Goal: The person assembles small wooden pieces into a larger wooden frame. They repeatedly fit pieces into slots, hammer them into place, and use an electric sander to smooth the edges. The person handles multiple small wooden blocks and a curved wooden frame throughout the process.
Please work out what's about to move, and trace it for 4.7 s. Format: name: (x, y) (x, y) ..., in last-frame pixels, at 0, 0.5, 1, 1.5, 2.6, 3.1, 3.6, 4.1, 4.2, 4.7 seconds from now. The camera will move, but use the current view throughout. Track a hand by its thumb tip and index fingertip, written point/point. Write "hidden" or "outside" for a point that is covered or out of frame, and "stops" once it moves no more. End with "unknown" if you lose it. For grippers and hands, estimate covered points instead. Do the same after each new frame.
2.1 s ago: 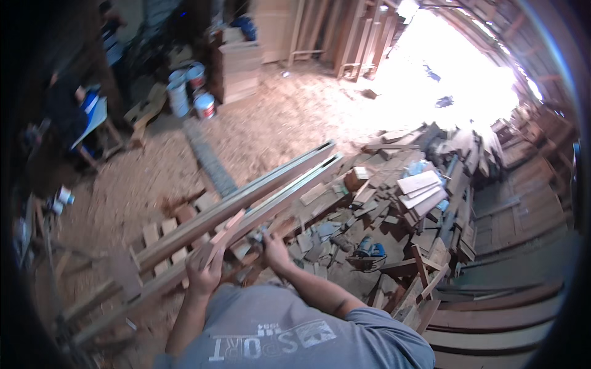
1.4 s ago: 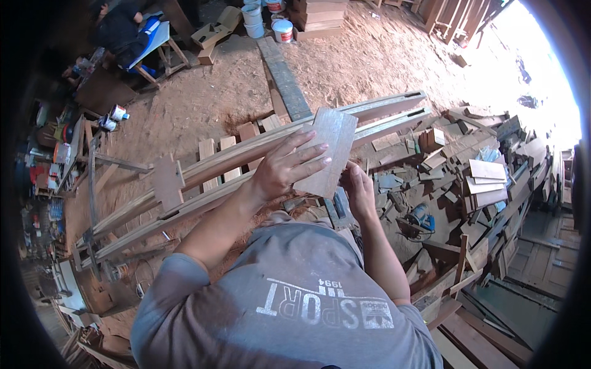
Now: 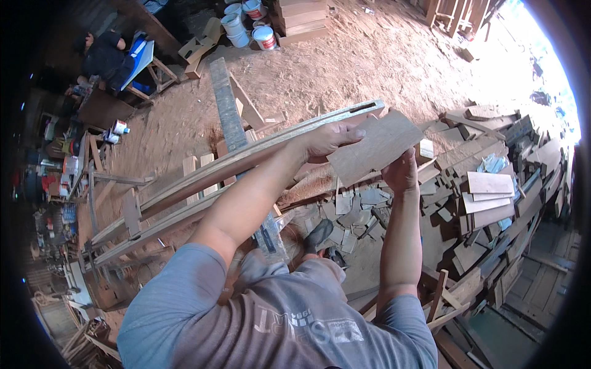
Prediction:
small flat wooden board: (377, 148) (375, 93) (370, 88) (379, 90) (365, 100) (369, 99) (370, 98) (370, 99) (367, 98) (374, 114)
left hand: (363, 133)/(372, 137) (370, 113)/(364, 104) (364, 100)/(361, 90) (372, 102)/(369, 90) (339, 131)/(328, 122) (341, 132)/(328, 123) (340, 131)/(327, 124) (341, 128)/(332, 122) (339, 129)/(330, 123) (358, 127)/(353, 111)
right hand: (412, 141)/(388, 121) (364, 91)/(391, 76) (380, 94)/(380, 83) (387, 94)/(384, 85) (366, 86)/(377, 89) (371, 90)/(378, 91) (385, 68)/(382, 71) (357, 96)/(373, 82) (354, 99)/(371, 76) (384, 117)/(381, 105)

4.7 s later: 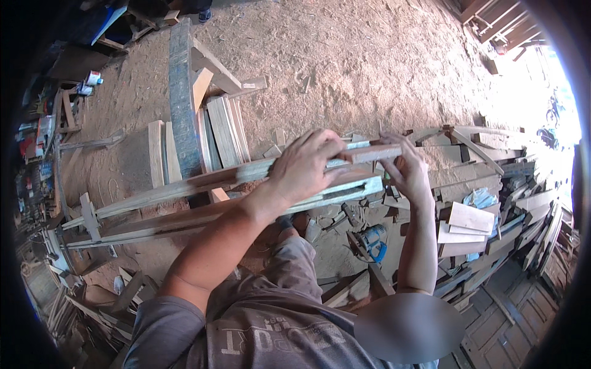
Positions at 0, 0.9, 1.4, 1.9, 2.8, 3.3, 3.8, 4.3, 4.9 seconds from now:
small flat wooden board: (369, 155) (366, 162) (367, 163) (349, 167) (358, 151) (357, 151) (371, 152) (370, 147) (360, 148)
left hand: (341, 171)/(340, 147) (324, 169)/(334, 155) (333, 168)/(337, 154) (316, 171)/(332, 152) (341, 161)/(337, 147) (345, 162)/(338, 139) (343, 163)/(337, 138) (349, 157)/(345, 139) (345, 157)/(337, 145)
right hand: (383, 158)/(384, 140) (385, 161)/(386, 138) (384, 163)/(384, 136) (380, 164)/(381, 136) (377, 158)/(374, 137) (373, 155)/(371, 139) (393, 152)/(389, 137) (394, 153)/(393, 137) (382, 153)/(384, 145)

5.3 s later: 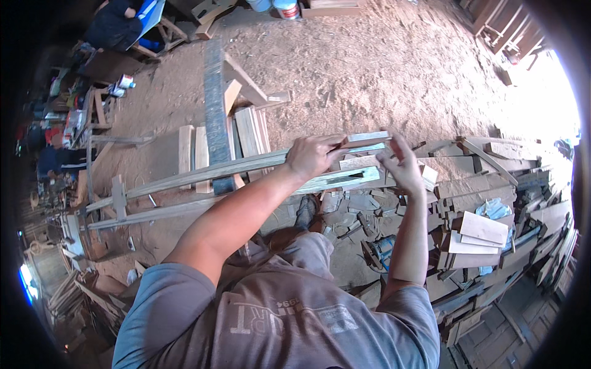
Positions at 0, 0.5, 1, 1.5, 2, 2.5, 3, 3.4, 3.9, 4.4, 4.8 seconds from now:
small flat wooden board: (364, 140) (364, 151) (367, 163) (365, 156) (366, 156) (367, 154) (360, 149) (361, 139) (372, 139) (425, 107) (375, 164)
left hand: (348, 152)/(345, 140) (340, 157)/(343, 142) (336, 162)/(340, 149) (335, 163)/(341, 146) (339, 161)/(342, 146) (340, 159)/(342, 145) (345, 159)/(343, 139) (350, 157)/(341, 139) (352, 156)/(345, 136) (353, 154)/(345, 135) (343, 132)/(359, 154)
right hand: (380, 154)/(387, 130) (379, 151)/(377, 137) (381, 160)/(381, 141) (384, 156)/(377, 140) (382, 158)/(378, 139) (381, 159)/(378, 140) (389, 152)/(400, 116) (380, 139)/(380, 127) (387, 135)/(385, 127) (454, 112)/(453, 103) (398, 184)/(402, 179)

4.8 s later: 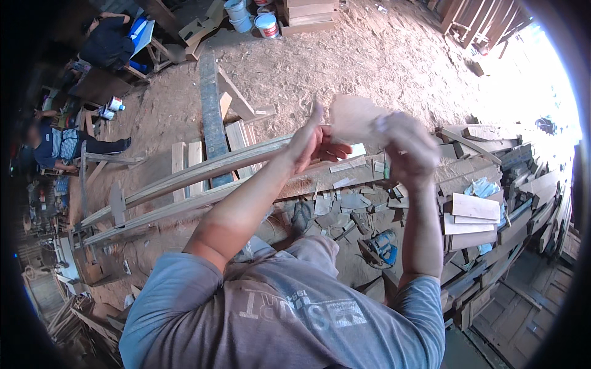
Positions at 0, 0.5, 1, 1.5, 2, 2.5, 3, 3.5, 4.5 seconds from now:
small flat wooden board: (358, 120) (313, 116) (333, 132) (341, 138) (344, 141) (339, 149) (347, 149) (353, 152) (264, 227)
left hand: (330, 111)/(345, 133) (316, 122)/(314, 111) (335, 142)/(332, 135) (340, 149)/(339, 138) (342, 153)/(341, 143) (326, 171)/(328, 145) (332, 166)/(332, 148) (302, 178)/(297, 159) (223, 268)/(231, 210)
right hand: (379, 134)/(381, 127) (340, 175)/(357, 151) (325, 222)/(338, 212) (337, 210)/(347, 203) (357, 182)/(365, 174) (361, 146)/(364, 136) (364, 148)/(366, 137) (367, 151)/(367, 141) (263, 228)/(255, 216)

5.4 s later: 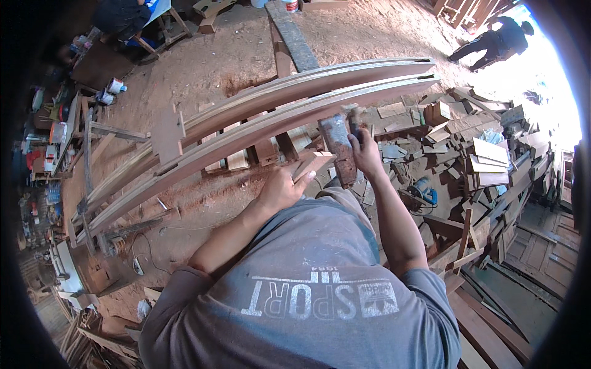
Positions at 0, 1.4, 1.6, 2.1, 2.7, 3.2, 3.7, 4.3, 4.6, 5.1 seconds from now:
small flat wooden board: (312, 167) (347, 170) (351, 170) (348, 169) (348, 168) (353, 168) (348, 171) (341, 168) (346, 167) (345, 164)
chisel with frayed handle: (356, 129) (435, 154) (415, 153) (442, 169) (424, 151) (405, 153) (413, 144) (405, 145) (428, 156) (401, 142)
left hand: (313, 174)/(309, 161) (348, 187)/(341, 165) (349, 186)/(343, 164) (347, 188)/(340, 165) (347, 188)/(341, 166) (352, 187)/(347, 164) (347, 191)/(344, 166) (340, 183)/(340, 161) (344, 185)/(339, 163) (344, 182)/(338, 168)
right hand: (353, 137)/(356, 134) (448, 140)/(437, 158) (415, 135)/(413, 155) (434, 146)/(426, 163) (421, 135)/(421, 156) (405, 135)/(407, 155) (421, 120)/(415, 135) (397, 133)/(399, 138) (447, 146)/(430, 158) (408, 131)/(407, 149)

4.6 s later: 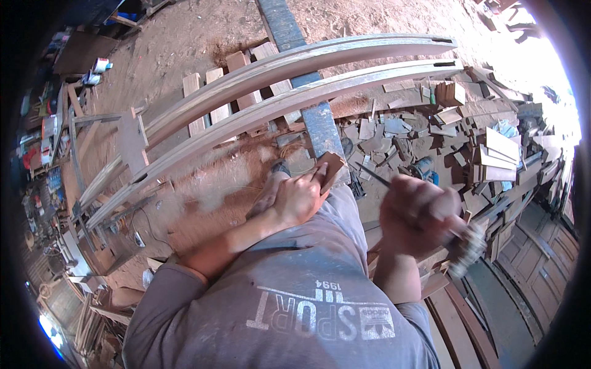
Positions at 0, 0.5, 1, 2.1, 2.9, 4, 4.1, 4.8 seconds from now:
small flat wooden board: (330, 171) (329, 167) (327, 171) (330, 169) (330, 171) (314, 175) (313, 176) (323, 171)
chisel with frayed handle: (422, 212) (391, 185) (435, 219) (429, 229) (410, 209) (395, 180) (398, 185) (391, 157)
right hand: (450, 214)/(424, 213) (404, 173)/(398, 190) (438, 197)/(422, 209) (429, 206)/(417, 220) (387, 188)/(382, 198) (427, 163)/(409, 183) (430, 169)/(410, 188) (414, 134)/(402, 151)

